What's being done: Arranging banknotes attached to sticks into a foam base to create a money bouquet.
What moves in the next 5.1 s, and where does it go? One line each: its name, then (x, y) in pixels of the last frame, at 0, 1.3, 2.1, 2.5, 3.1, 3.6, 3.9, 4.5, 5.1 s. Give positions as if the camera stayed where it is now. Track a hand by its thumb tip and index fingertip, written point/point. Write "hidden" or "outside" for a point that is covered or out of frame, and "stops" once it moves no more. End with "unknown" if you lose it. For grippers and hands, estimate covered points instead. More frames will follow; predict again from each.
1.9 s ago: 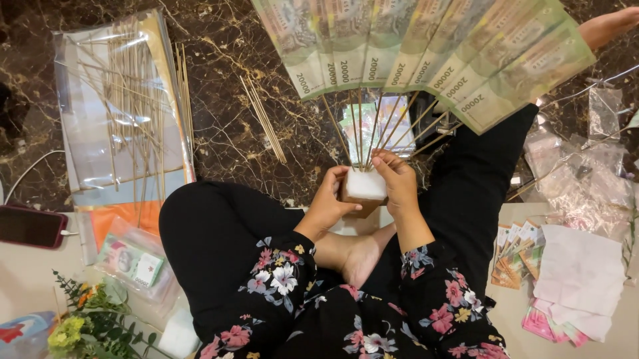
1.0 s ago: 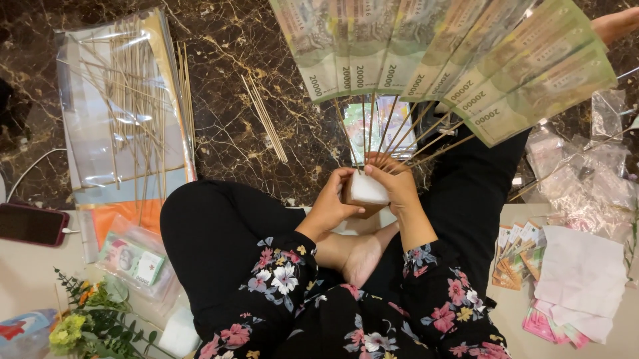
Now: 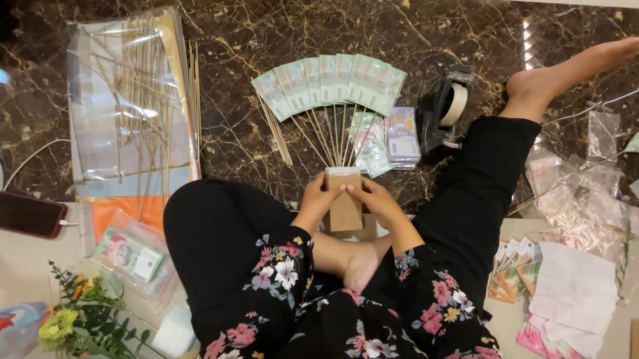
foam base with fan of banknotes on sticks: (344, 197) (342, 199) (344, 187) stops
green banknote on a stick: (272, 97) (273, 97) (229, 71) (234, 67) (234, 69) (230, 71) (222, 69) (189, 63) (210, 61)
left hand: (349, 186)/(329, 174) (342, 179)/(325, 168) (332, 166)/(331, 158) (327, 163)/(328, 160) (327, 163)/(329, 161) (325, 162)/(328, 163) (321, 160)/(324, 159) (305, 153)/(310, 149) (311, 155)/(315, 151)
right hand: (344, 185)/(355, 177) (342, 190)/(354, 186) (345, 213)/(354, 171) stops

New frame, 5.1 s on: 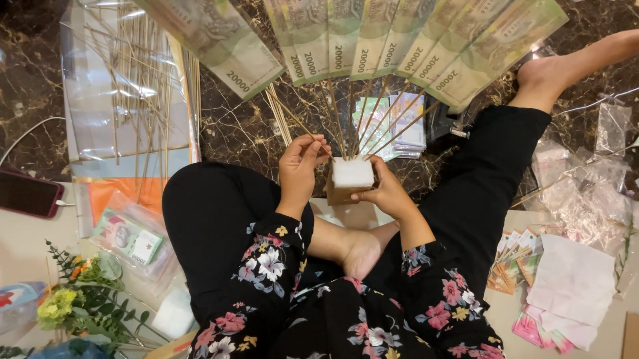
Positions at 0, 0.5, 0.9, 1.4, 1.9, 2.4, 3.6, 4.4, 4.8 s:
green banknote on a stick: (212, 38) (215, 42) (227, 31) (215, 29) (211, 39) (251, 25) (235, 38) (239, 44) (242, 42)
left hand: (315, 142)/(319, 138) (317, 143)/(323, 141) (316, 140)/(322, 138) (313, 140)/(318, 136) (314, 143)/(320, 140) (323, 145)/(328, 143) (323, 150)/(328, 148) (326, 152)/(332, 150) (329, 154)/(334, 152)

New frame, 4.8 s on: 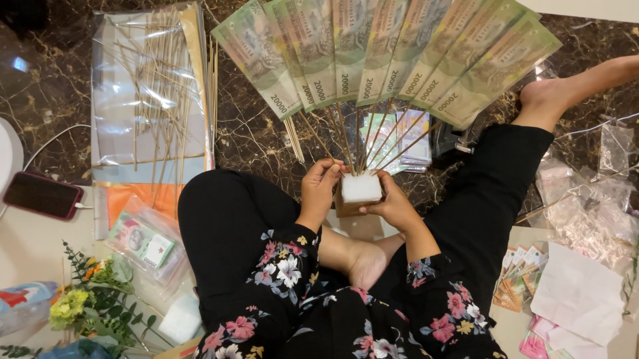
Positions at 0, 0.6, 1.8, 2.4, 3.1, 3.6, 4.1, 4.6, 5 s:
green banknote on a stick: (258, 60) (260, 61) (263, 69) (280, 53) (285, 68) (285, 67) (284, 68) (290, 67) (289, 66)
left hand: (337, 165)/(342, 163) (339, 167)/(343, 165) (343, 170)/(344, 171) (342, 166)/(342, 158) (376, 204)/(359, 173) (377, 204)/(358, 174) stops
right hand: (358, 215)/(369, 177) (359, 215)/(368, 176) (359, 213)/(369, 176) (355, 214)/(365, 174) (384, 172)/(384, 166) (385, 171)/(387, 170) (382, 171)/(385, 170) (386, 167)/(388, 163) (382, 169)/(384, 168)

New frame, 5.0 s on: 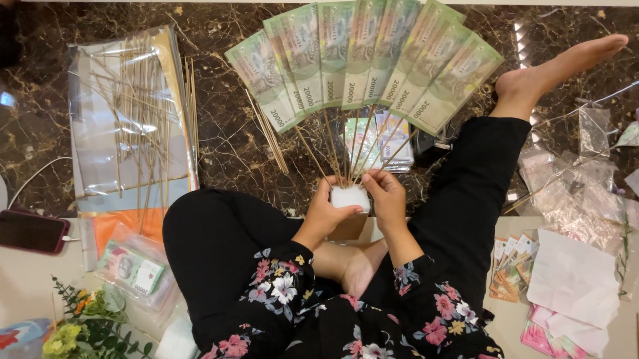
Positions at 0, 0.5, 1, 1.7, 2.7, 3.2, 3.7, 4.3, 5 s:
green banknote on a stick: (263, 82) (267, 82) (265, 83) (270, 83) (277, 83) (266, 91) stops
left hand: (366, 212)/(346, 181) (366, 213)/(346, 182) (366, 213)/(346, 182) (368, 214)/(349, 183) (369, 218)/(352, 185) (358, 191)/(350, 184) (354, 189)/(350, 184) stops

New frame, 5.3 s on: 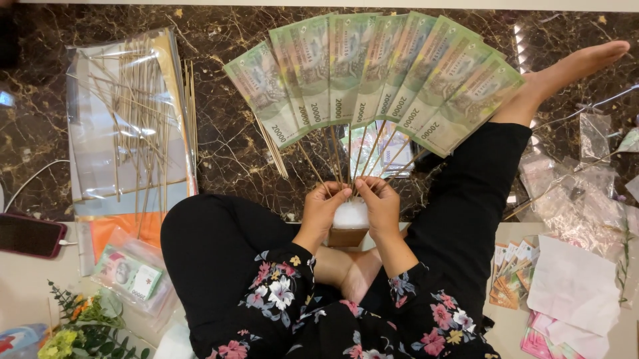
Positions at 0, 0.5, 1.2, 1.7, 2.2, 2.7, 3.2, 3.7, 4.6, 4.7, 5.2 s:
foam base with fan of banknotes on sticks: (350, 215) (350, 214) (351, 214) (351, 214) (341, 204) (340, 209) (342, 209) (346, 203) (334, 204) stops
green banknote on a stick: (264, 96) (268, 91) (269, 93) (266, 93) (263, 97) (266, 113) (291, 97) (282, 97) (279, 105) stops
green banknote in plastic sleeve: (363, 150) (363, 150) (363, 150) (363, 150) (363, 150) (363, 150) (363, 150) (363, 150) (363, 150) (363, 150) (361, 165)
left hand: (353, 191)/(348, 186) (345, 187)/(341, 182) (345, 190)/(339, 184) (346, 191)/(339, 180) (346, 194)/(326, 176) (337, 170)/(321, 150) (351, 169)/(340, 154) (349, 171)/(335, 164) (279, 161)/(269, 157) (271, 163)/(262, 162) (272, 166)/(267, 167)
right hand: (357, 181)/(361, 180) (358, 180)/(361, 179) (359, 180)/(362, 178) (359, 181)/(362, 176) (343, 187)/(352, 168) (333, 189)/(344, 187) (348, 184)/(360, 185) (371, 193)/(375, 178) (377, 187)/(396, 180) (379, 185)/(396, 180) (378, 190)/(380, 191)

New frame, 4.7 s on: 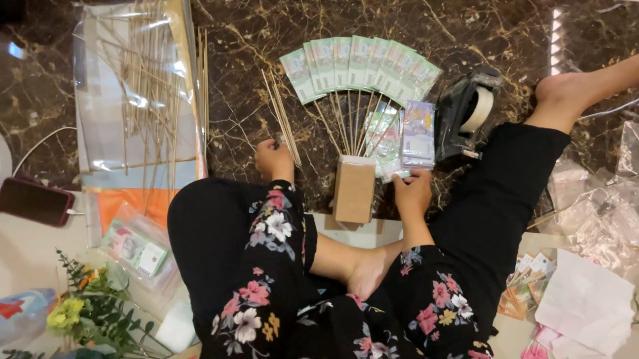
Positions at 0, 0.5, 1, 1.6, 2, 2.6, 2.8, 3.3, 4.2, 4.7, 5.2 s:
green banknote in plastic sleeve: (384, 143) (381, 158) (395, 203) (352, 195) (353, 198) (342, 202) stops
wooden skewer: hidden hidden hidden hidden hidden hidden hidden hidden hidden (209, 91) (237, 89)
left hand: (284, 146)/(276, 145) (285, 150)/(281, 151) (277, 160)/(275, 155) (282, 164)/(285, 159) (284, 159)/(281, 153) (157, 188)/(146, 180) (153, 209)/(147, 200) (225, 134)/(224, 126) (208, 133)/(211, 133) (215, 134)/(208, 135) (247, 128)/(248, 132)
right hand: (394, 178)/(413, 175) (393, 183)/(396, 184) (402, 221)/(406, 215) (367, 217)/(377, 206) (369, 216)/(376, 206) (373, 217)/(379, 205) (373, 218)/(378, 207) (378, 217)/(381, 207) (382, 214)/(382, 205) (382, 215)/(381, 206) (390, 214)/(391, 204)

